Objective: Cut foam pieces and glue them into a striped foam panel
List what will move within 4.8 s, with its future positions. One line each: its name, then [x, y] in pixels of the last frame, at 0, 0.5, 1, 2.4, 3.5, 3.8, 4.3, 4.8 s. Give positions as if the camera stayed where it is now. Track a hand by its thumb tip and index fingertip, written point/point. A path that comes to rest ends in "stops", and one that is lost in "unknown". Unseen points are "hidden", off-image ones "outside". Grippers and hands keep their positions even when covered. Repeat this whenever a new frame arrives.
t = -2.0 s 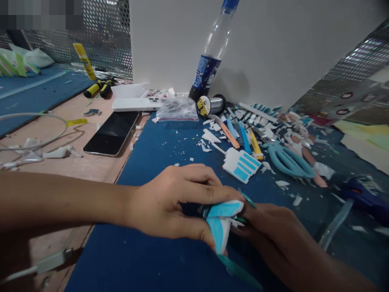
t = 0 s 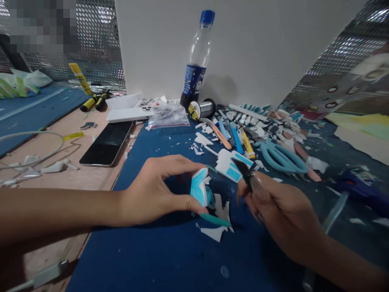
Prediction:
blue and white V-shaped foam piece: [199, 187] [199, 185] [199, 187] [199, 191] [199, 195] [200, 195] [200, 200] [201, 202]
green-handled craft knife: [244, 173] [218, 206] [218, 205] [214, 206] [215, 207] [217, 207] [216, 208] [216, 210]
left hand: [212, 210]/[210, 172] [209, 207]/[205, 173] [207, 210]/[211, 170] [208, 207]/[218, 180] [211, 213]/[217, 183] [210, 216]/[217, 181] [209, 212]/[225, 187] [208, 215]/[220, 191]
right hand: [247, 185]/[246, 204] [229, 205]/[218, 208] [226, 204]/[219, 207] [222, 200]/[216, 206] [221, 198]/[216, 207] [225, 198]/[221, 208] [222, 203]/[216, 211] [220, 201]/[212, 211]

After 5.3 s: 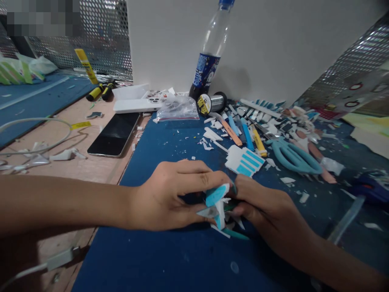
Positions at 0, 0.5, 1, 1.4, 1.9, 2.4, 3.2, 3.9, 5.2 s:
blue and white V-shaped foam piece: [217, 200] [218, 201] [218, 198] [215, 192] [211, 186] [215, 188] [216, 193] [215, 189] [209, 182]
green-handled craft knife: [229, 207] [228, 209] [230, 207] [254, 176] [247, 172] [229, 189] [228, 189] [229, 194] [240, 172]
left hand: [221, 214]/[235, 188] [222, 218]/[235, 188] [221, 221]/[234, 184] [227, 211]/[227, 181] [223, 208]/[221, 170] [229, 216]/[225, 170] [227, 214]/[236, 176] [228, 213]/[235, 176] [225, 200]/[205, 181]
right hand: [233, 199]/[231, 213] [232, 200]/[231, 214] [233, 195]/[234, 211] [247, 176]/[244, 190] [255, 178]/[242, 197] [240, 189]/[244, 218] [243, 194]/[249, 223] [237, 197]/[245, 219] [248, 180]/[245, 200]

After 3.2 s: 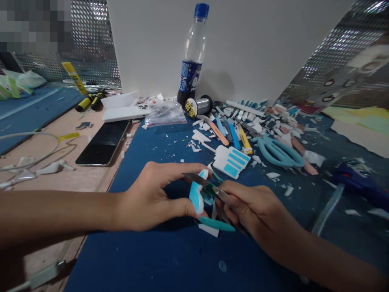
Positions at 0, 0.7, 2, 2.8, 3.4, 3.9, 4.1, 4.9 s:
blue and white V-shaped foam piece: [197, 193] [195, 189] [193, 182] [196, 190] [195, 193] [196, 189] [194, 186] [193, 182]
green-handled craft knife: [210, 188] [211, 193] [222, 171] [209, 187] [207, 193] [222, 182] [224, 165] [225, 167]
left hand: [207, 211]/[214, 175] [207, 211]/[214, 175] [207, 199]/[191, 182] [210, 205]/[206, 182] [207, 211]/[207, 184] [207, 204]/[201, 178] [199, 199]/[201, 170] [199, 191]/[200, 161]
right hand: [222, 192]/[231, 219] [218, 195]/[227, 215] [228, 178]/[229, 197] [217, 198]/[229, 217] [217, 200]/[229, 223] [226, 184]/[228, 215] [225, 176]/[218, 190] [227, 178]/[212, 169]

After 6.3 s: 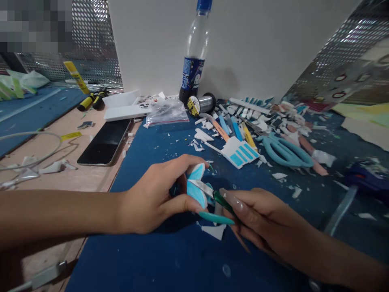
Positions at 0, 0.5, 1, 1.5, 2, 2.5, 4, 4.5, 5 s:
blue and white V-shaped foam piece: [196, 186] [199, 189] [201, 192] [201, 193] [201, 192] [203, 192] [199, 195] [200, 194] [198, 189]
green-handled craft knife: [218, 197] [213, 200] [215, 204] [217, 210] [216, 209] [216, 211] [228, 195] [232, 191] [237, 179]
left hand: [212, 207]/[207, 168] [214, 211]/[212, 177] [218, 215]/[215, 184] [222, 218]/[220, 187] [223, 218]/[213, 190] [223, 218]/[216, 191] [222, 221]/[189, 191] [221, 219]/[196, 186] [209, 203]/[206, 168]
right hand: [224, 197]/[234, 235] [217, 199]/[230, 234] [220, 201]/[237, 236] [220, 206]/[240, 245] [220, 209]/[239, 241] [219, 207]/[240, 241] [221, 209]/[222, 226] [219, 207]/[200, 203] [218, 193]/[202, 186]

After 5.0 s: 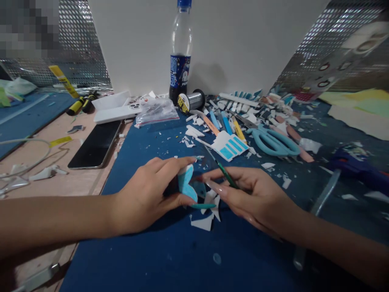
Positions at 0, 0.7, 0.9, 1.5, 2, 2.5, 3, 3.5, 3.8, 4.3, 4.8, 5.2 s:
blue and white V-shaped foam piece: [187, 182] [190, 183] [190, 183] [193, 187] [198, 180] [191, 179] [189, 175] [190, 179] [189, 181] [189, 182] stops
green-handled craft knife: [223, 170] [220, 177] [221, 176] [222, 173] [224, 173] [221, 176] [222, 180] [214, 190] [214, 191] stops
left hand: [196, 195]/[194, 162] [203, 203]/[208, 159] [201, 200]/[210, 157] [198, 209]/[216, 156] [185, 184]/[213, 151] [189, 180]/[198, 162] [189, 182]/[191, 173] [191, 187]/[197, 168] [194, 187]/[199, 170] [193, 187]/[198, 172] [189, 184]/[198, 170] [187, 185]/[200, 173]
right hand: [205, 185]/[192, 180] [199, 189]/[188, 192] [199, 187]/[188, 197] [197, 185]/[196, 189] [199, 181]/[192, 190] [200, 189]/[194, 191] [221, 182]/[210, 182] [218, 184]/[211, 187] [217, 186]/[213, 190] [218, 186]/[214, 191] [219, 185]/[223, 196] [218, 186]/[222, 196]

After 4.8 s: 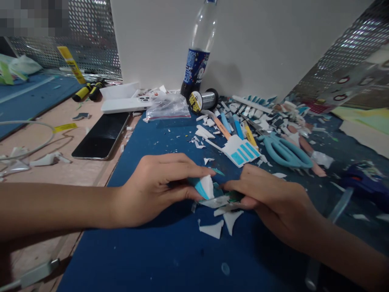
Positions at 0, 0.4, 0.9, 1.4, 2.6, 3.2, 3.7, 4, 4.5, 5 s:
blue and white V-shaped foam piece: [205, 187] [205, 191] [206, 194] [205, 195] [207, 198] [205, 195] [206, 199] [206, 202] [208, 201] [207, 193]
left hand: [205, 189]/[215, 176] [202, 190]/[218, 179] [200, 194]/[216, 181] [201, 191]/[219, 183] [199, 194]/[216, 185] [201, 194]/[219, 185] [201, 195]/[218, 188] [201, 195]/[217, 187] [207, 200]/[216, 186] [205, 196]/[214, 175]
right hand: [236, 194]/[237, 205] [235, 195]/[235, 204] [232, 198]/[229, 204] [236, 196]/[240, 207] [231, 199]/[226, 200] [238, 194]/[234, 204] [237, 192]/[235, 206] [235, 193]/[236, 209] [235, 193]/[229, 206] [235, 190]/[224, 195]

